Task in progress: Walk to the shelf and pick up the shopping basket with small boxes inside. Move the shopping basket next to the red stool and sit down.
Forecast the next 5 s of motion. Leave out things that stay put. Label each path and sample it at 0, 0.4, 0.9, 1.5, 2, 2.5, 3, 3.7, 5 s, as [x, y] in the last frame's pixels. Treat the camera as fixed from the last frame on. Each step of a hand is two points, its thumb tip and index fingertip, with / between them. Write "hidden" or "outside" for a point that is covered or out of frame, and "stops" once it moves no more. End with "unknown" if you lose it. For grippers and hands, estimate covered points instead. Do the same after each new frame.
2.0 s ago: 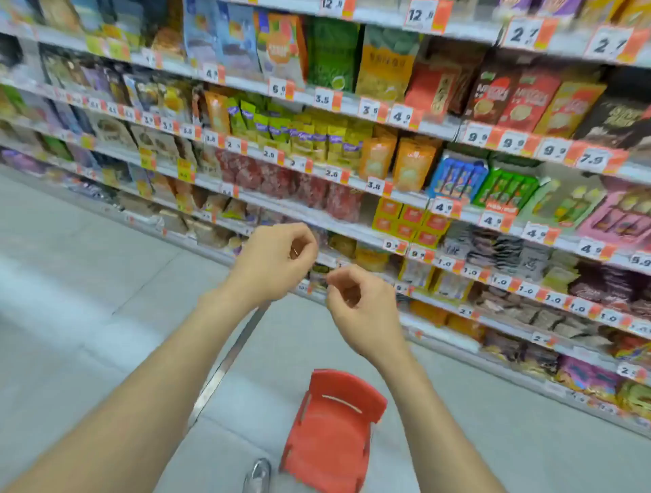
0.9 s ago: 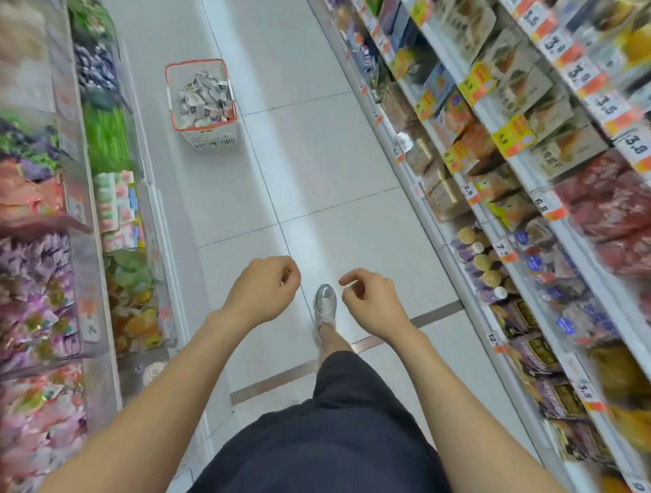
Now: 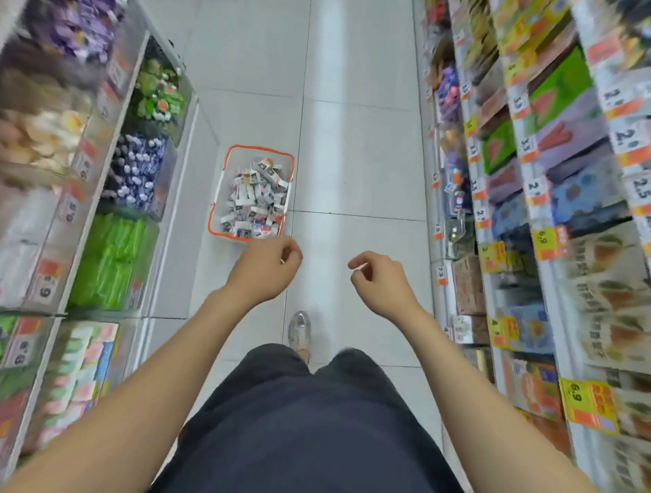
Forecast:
white shopping basket with orange handles: [252, 195] [252, 195] [252, 195] [252, 195] [251, 195] [250, 198] [246, 193] [268, 174] outside
left hand: [292, 254]/[299, 263] [323, 96]/[329, 107] [260, 78]/[267, 81] [260, 154]/[266, 153] [269, 183]/[268, 184] [262, 223]/[247, 236] [251, 200]/[244, 200] [273, 184]/[274, 179] outside
right hand: [362, 274]/[350, 271] [383, 114]/[373, 114] [296, 58]/[290, 64] [274, 129]/[274, 133] [265, 152]/[267, 151] [253, 194]/[244, 195] [248, 180]/[249, 184] [245, 144]/[251, 149] outside

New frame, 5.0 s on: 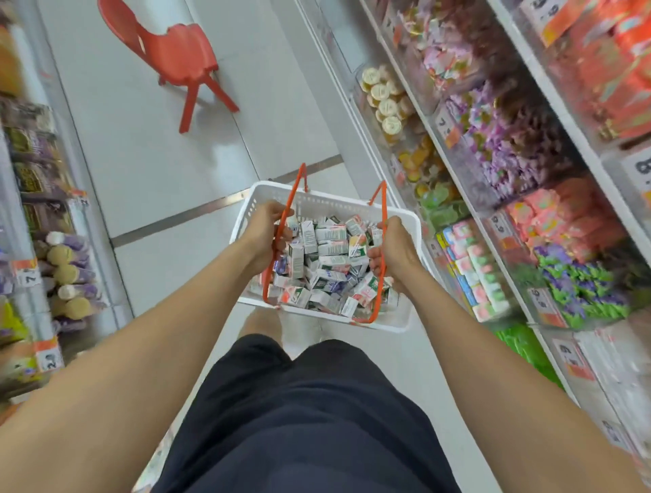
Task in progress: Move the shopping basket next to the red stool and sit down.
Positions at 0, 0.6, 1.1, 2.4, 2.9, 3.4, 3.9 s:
white shopping basket with orange handles: [328, 256] [265, 60] outside [262, 50] stops
left hand: [281, 212]/[293, 219] outside outside [243, 8]/[252, 6] outside outside [266, 10]/[277, 19]
right hand: [389, 225]/[377, 228] outside/[305, 10] outside [273, 34]/[283, 42] outside outside [275, 35]/[291, 36]

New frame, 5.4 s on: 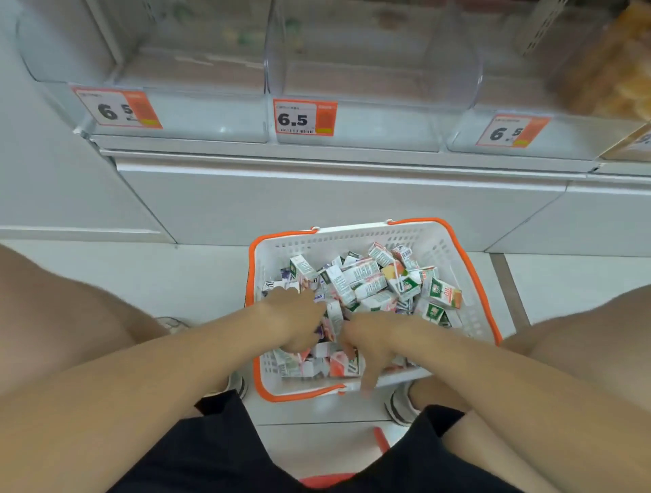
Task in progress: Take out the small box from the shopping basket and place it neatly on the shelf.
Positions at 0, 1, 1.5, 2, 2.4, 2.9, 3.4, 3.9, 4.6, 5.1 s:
pink peach juice carton: hidden hidden hidden [375, 245] [368, 214] [334, 133] [196, 18] [82, 71] [76, 87] [76, 87]
purple grape juice carton: hidden hidden hidden [366, 295] [361, 280] [278, 161] [156, 106] [119, 157] [211, 106] [393, 78]
left hand: [313, 330]/[311, 313] [289, 305]/[287, 282] [304, 263]/[324, 240] [353, 299]/[344, 281] [347, 283]/[352, 273] [281, 155]/[270, 132] [173, 91]/[158, 71] [136, 148]/[109, 131] [220, 97]/[216, 89] [380, 59]/[374, 51]
right hand: [364, 396]/[359, 355] [368, 266]/[357, 260] [363, 288]/[355, 275] [376, 236]/[382, 239] [373, 204]/[378, 207] [346, 123]/[341, 105] [199, 47]/[215, 10] [88, 77]/[99, 70] [248, 71]/[229, 71] [384, 77]/[387, 56]

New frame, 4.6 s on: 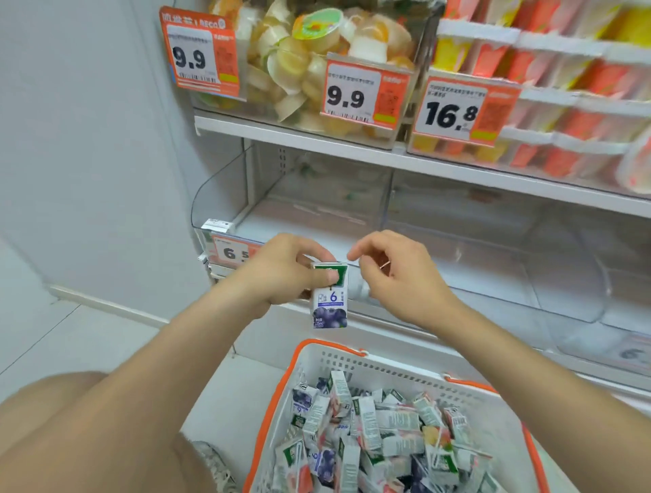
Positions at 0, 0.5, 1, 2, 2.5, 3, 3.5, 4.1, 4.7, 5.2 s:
purple grape juice carton: [330, 296] [529, 327] outside [629, 338] [643, 361] stops
clear plastic shelf bin: [473, 259] [473, 259] [473, 259] [473, 259] [469, 257] [473, 260] [482, 280] [497, 288] stops
clear plastic shelf bin: [290, 213] [290, 213] [290, 213] [290, 213] [290, 213] [290, 213] [290, 213] [270, 212] [285, 217] [275, 221]
clear plastic shelf bin: [605, 300] [605, 300] [605, 300] [605, 300] [605, 300] outside outside stops
left hand: [334, 277]/[332, 267] [507, 286]/[497, 272] [534, 324]/[547, 306] [524, 320]/[544, 307] [488, 311]/[532, 299] [493, 306]/[541, 296] [515, 335]/[558, 332] [340, 269]/[354, 236] [310, 266]/[357, 258] [301, 279]/[354, 276]
right hand: [365, 260]/[349, 258] [509, 301]/[512, 280] outside [640, 318]/[600, 306] outside/[629, 290] outside outside [451, 314]/[432, 283] [427, 326]/[428, 291] [457, 330]/[438, 291]

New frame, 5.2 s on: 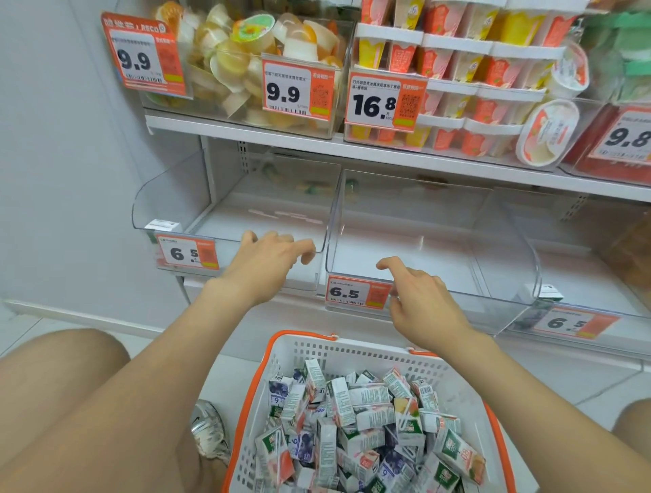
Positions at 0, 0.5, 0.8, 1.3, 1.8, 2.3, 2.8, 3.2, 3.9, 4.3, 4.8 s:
orange juice carton: hidden hidden hidden hidden hidden hidden hidden hidden [411, 394] [429, 389] [408, 326]
orange juice carton: [460, 455] [460, 455] [460, 455] [460, 455] [460, 455] [460, 455] [460, 455] [451, 451] [450, 415] [467, 376] [459, 322]
clear plastic shelf bin: [585, 274] [585, 274] [585, 274] [596, 270] [597, 280] stops
left hand: [257, 261]/[306, 256] [301, 268]/[307, 258] [360, 296]/[371, 273] [446, 321]/[474, 299] [456, 338]/[491, 315] [458, 336]/[492, 316] [428, 386]/[426, 389] [383, 441]/[412, 424] [392, 425]/[424, 406] [424, 364]/[430, 353] [428, 327]/[415, 293]
right hand: [400, 297]/[382, 264] [404, 298]/[377, 265] [411, 304]/[381, 270] [610, 309]/[583, 291] [606, 336]/[587, 303] [566, 300]/[545, 294] [509, 377]/[495, 382] [472, 451]/[453, 430] [446, 429]/[449, 396] [455, 358]/[473, 370] [441, 307]/[462, 293]

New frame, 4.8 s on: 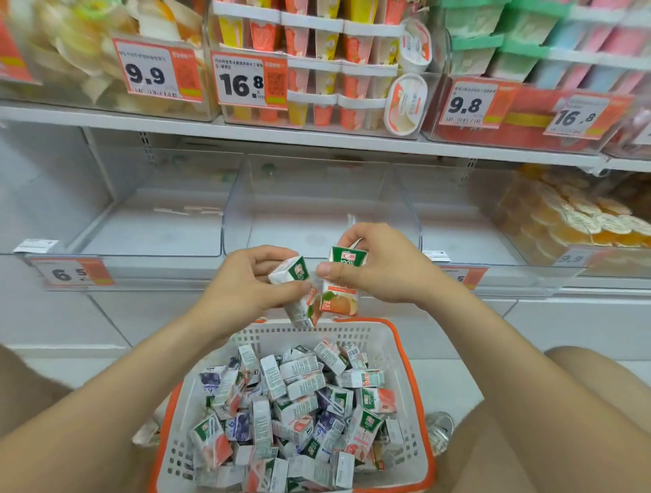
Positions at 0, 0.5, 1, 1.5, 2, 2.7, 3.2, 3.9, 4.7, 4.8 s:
orange juice carton: [297, 291] [258, 227] [266, 247] [265, 254] [249, 255] [249, 255] [249, 255] [249, 255] hidden hidden
orange juice carton: [344, 281] [300, 225] [292, 250] [292, 255] [276, 257] [277, 255] [277, 255] [277, 255] hidden hidden
pink peach juice carton: hidden hidden hidden hidden hidden hidden hidden [286, 402] [172, 266] [136, 237]
pink peach juice carton: hidden hidden hidden hidden hidden hidden hidden [319, 394] [232, 278] [202, 253]
left hand: [309, 288]/[300, 260] [260, 219]/[273, 193] [238, 242]/[262, 225] [248, 244]/[262, 236] [247, 263]/[237, 223] [271, 386]/[265, 379] [297, 472]/[290, 461] [296, 381]/[295, 377] [161, 247]/[181, 238] [124, 220]/[147, 211]
right hand: [318, 268]/[340, 254] [304, 221]/[297, 202] [287, 251]/[285, 238] [295, 252]/[292, 244] [277, 250]/[273, 252] [335, 378]/[340, 388] [356, 455]/[338, 460] [322, 372]/[326, 379] [242, 264]/[236, 239] [215, 239]/[207, 215]

